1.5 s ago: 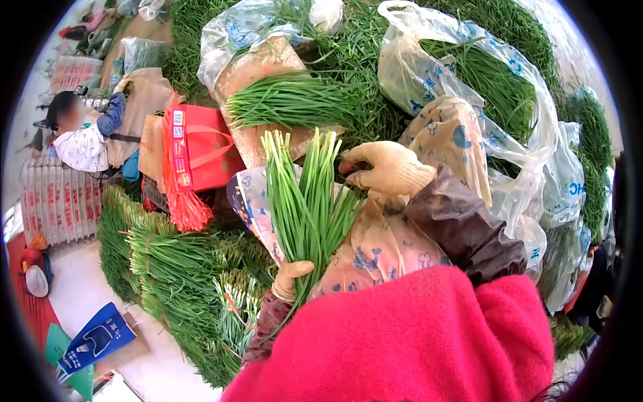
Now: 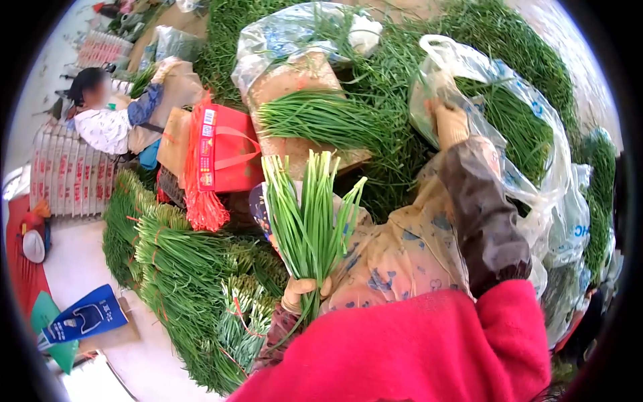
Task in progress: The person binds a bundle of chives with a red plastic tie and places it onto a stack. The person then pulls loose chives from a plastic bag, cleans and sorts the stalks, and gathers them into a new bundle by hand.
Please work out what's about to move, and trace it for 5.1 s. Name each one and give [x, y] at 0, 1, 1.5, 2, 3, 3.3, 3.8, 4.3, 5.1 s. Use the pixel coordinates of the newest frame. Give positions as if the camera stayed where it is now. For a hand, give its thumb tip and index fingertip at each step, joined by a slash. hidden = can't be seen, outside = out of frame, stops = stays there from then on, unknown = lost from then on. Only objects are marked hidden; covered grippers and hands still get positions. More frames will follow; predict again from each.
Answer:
bunch of trimmed chives: [309, 221] [360, 221] outside [369, 180] [350, 170] [378, 155] [314, 90] [304, 114] [313, 115]
left hand: [309, 285]/[329, 269] [352, 276]/[355, 229] [386, 238]/[384, 231] [275, 185]/[286, 89] [318, 149]/[307, 135] [307, 118]/[294, 102] [289, 145]/[293, 131] [306, 159]/[308, 157] [157, 156]/[160, 149]
right hand: [426, 102]/[425, 103] [366, 162]/[357, 146] unknown

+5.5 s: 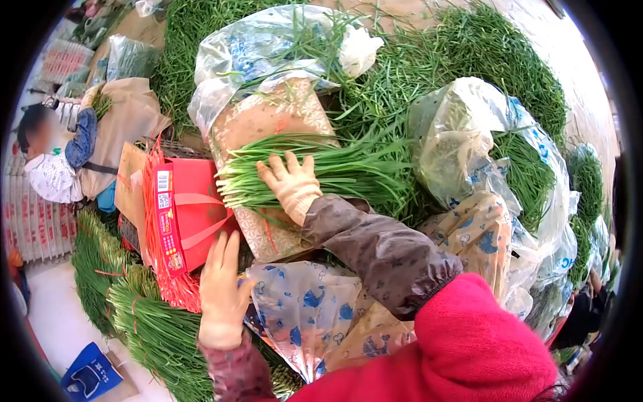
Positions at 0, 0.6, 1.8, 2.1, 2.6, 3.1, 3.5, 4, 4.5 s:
clear plastic bag with blue print, holding chives: [497, 166] [497, 166] [503, 169] [511, 158] [475, 154] [481, 156] [497, 162] [493, 154] [483, 148]
bunch of loose chives: hidden hidden hidden hidden hidden hidden hidden [506, 149] [528, 157]
left hand: [249, 281]/[232, 234] [264, 193]/[285, 158] [324, 178]/[344, 146] [501, 181]/[511, 176] [432, 120]/[431, 72] [420, 98]/[426, 59] [436, 107]/[460, 70] [412, 119]/[418, 82] [504, 164]/[476, 143]
right hand: [279, 184]/[262, 161] [397, 220]/[405, 183] [495, 119]/[484, 99] [505, 95]/[493, 74] [470, 98]/[471, 86] [452, 123]/[465, 89] [456, 89]/[461, 83] [504, 151]/[505, 125] [527, 165]/[538, 143]

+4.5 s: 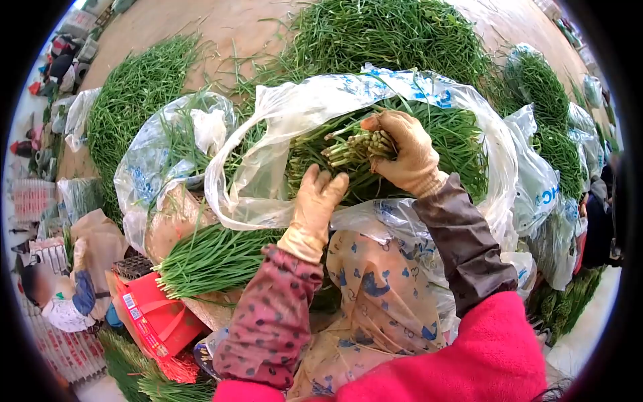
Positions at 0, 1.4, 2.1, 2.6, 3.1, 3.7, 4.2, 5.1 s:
bunch of loose chives: [367, 149] [397, 145] [403, 135] [421, 129] [550, 47] [272, 286] [219, 326] [169, 334]
left hand: [343, 175]/[318, 164] [397, 148]/[389, 122] [416, 149]/[389, 103] [326, 125]/[326, 128] [318, 135]/[311, 131] [236, 347]/[322, 304] [243, 363]/[262, 330] [211, 330]/[188, 309]
right hand: [377, 156]/[369, 123] [396, 146]/[388, 121] [394, 136]/[387, 110] [480, 72]/[474, 74] unknown

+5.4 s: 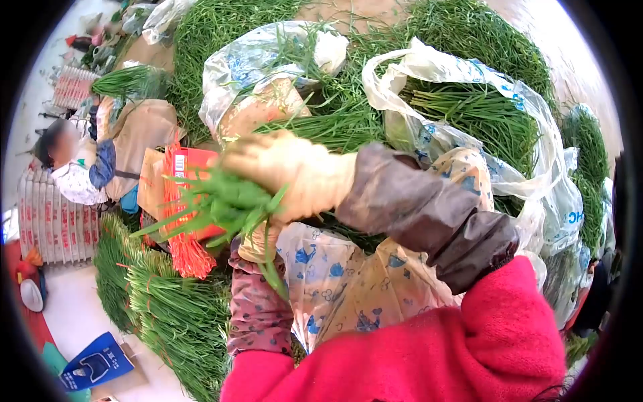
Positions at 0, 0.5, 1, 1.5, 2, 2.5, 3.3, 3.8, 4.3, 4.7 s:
bunch of loose chives: [231, 201] [268, 220] [346, 288] [307, 238] [344, 254] [318, 286] [337, 274] [326, 274] [323, 284] [322, 289]
left hand: [293, 195]/[273, 164] [318, 291]/[314, 261] [321, 271]/[356, 236] [324, 257]/[335, 229] [344, 317]/[346, 283] [318, 337]/[332, 307] [337, 329]/[328, 275] [333, 320]/[328, 281] [332, 324]/[327, 277] [339, 314]/[335, 273]
right hand: [277, 222]/[224, 167] [291, 228]/[267, 203] [333, 343]/[321, 338] [361, 274]/[342, 250] [378, 157]/[362, 160] [401, 133]/[394, 136] [363, 166]/[356, 171] [352, 237]/[348, 217] [398, 180]/[401, 170] [329, 263]/[323, 254]

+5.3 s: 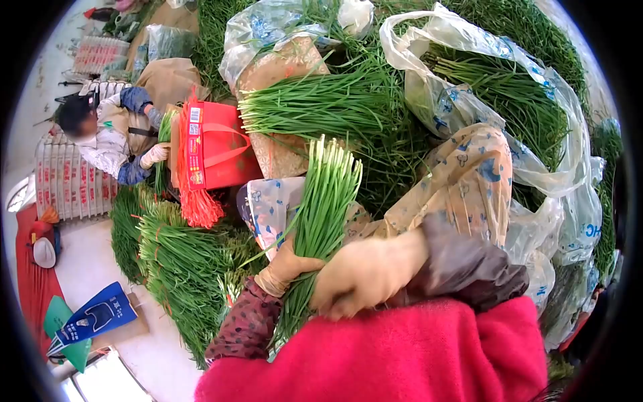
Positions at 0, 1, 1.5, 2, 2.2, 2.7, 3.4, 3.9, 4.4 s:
bunch of loose chives: [320, 221] [323, 219] [331, 222] [326, 222] [324, 221] [322, 221] [328, 213] [336, 226] [337, 224]
left hand: [327, 265]/[324, 224] [322, 263]/[316, 227] [319, 268]/[314, 226] [317, 271]/[309, 231] [318, 270]/[310, 228] [318, 266]/[310, 227] [309, 261]/[312, 217] [302, 263]/[326, 230] [304, 257]/[331, 230]
right hand: [345, 306]/[329, 302] [342, 180]/[345, 164] [368, 168]/[366, 165] [363, 161]/[362, 163] [367, 149]/[365, 154] [342, 187]/[343, 169] [390, 163]/[393, 145] [344, 158]/[339, 156] [363, 202]/[383, 197]

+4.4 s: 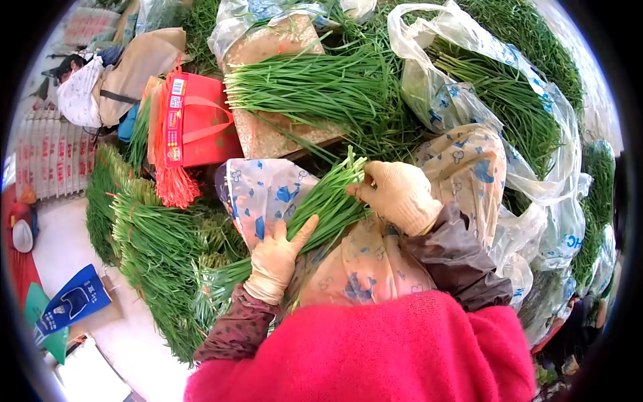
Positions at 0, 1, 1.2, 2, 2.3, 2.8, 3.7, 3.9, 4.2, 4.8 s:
bunch of loose chives: [323, 211] [322, 210] [325, 213] [323, 221] [328, 220] [321, 220] [289, 199] [282, 189] [291, 197] [265, 187]
left hand: [285, 244]/[316, 218] [285, 242]/[315, 218] [285, 243]/[315, 220] [282, 247]/[310, 227] [283, 249]/[310, 229] [278, 249]/[306, 228] [272, 249]/[272, 212] [266, 244]/[270, 209] [270, 245]/[280, 209] [253, 236]/[265, 208]
right hand: [354, 191]/[374, 186] [349, 189]/[354, 147] [354, 188]/[357, 150] [351, 166]/[348, 157] [383, 161]/[381, 159] [346, 177]/[352, 174] [381, 119]/[384, 113] [392, 142]/[395, 120] [320, 130]/[318, 112] [325, 155]/[327, 152]

